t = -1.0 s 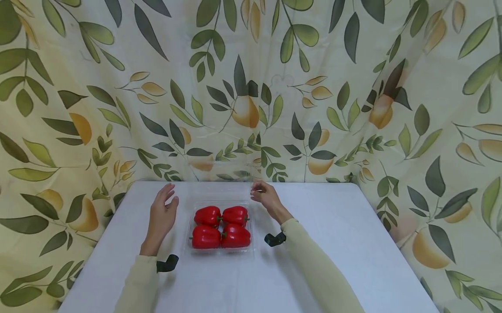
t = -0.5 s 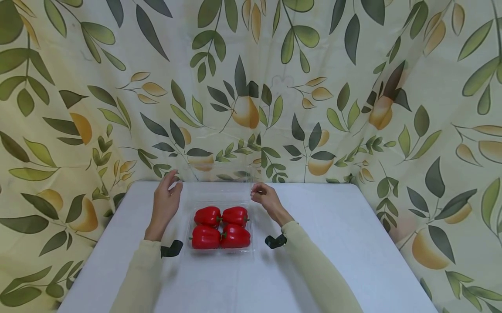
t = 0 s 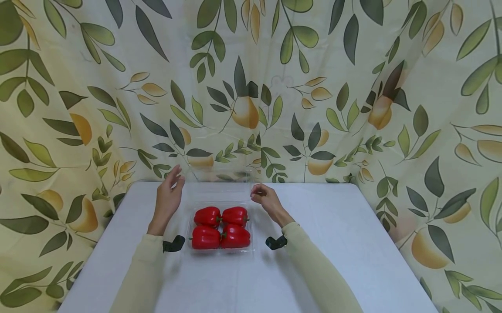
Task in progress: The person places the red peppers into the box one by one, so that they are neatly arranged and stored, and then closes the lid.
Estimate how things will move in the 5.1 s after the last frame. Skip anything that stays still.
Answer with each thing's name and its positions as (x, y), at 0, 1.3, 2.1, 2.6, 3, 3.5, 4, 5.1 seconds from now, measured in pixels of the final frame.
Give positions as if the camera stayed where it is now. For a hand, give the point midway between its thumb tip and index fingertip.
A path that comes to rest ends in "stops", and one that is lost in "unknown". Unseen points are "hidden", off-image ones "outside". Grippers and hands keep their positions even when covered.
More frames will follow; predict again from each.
clear plastic clamshell box: (220, 221) (220, 221) (220, 221) (220, 221) (220, 220) (221, 215) (223, 211) (223, 210)
left hand: (191, 171) (192, 182) (190, 196) (190, 200) (192, 203) (195, 207) (199, 212) (200, 221)
right hand: (260, 194) (265, 183) (261, 194) (261, 198) (261, 202) (262, 206) (261, 210) (261, 218)

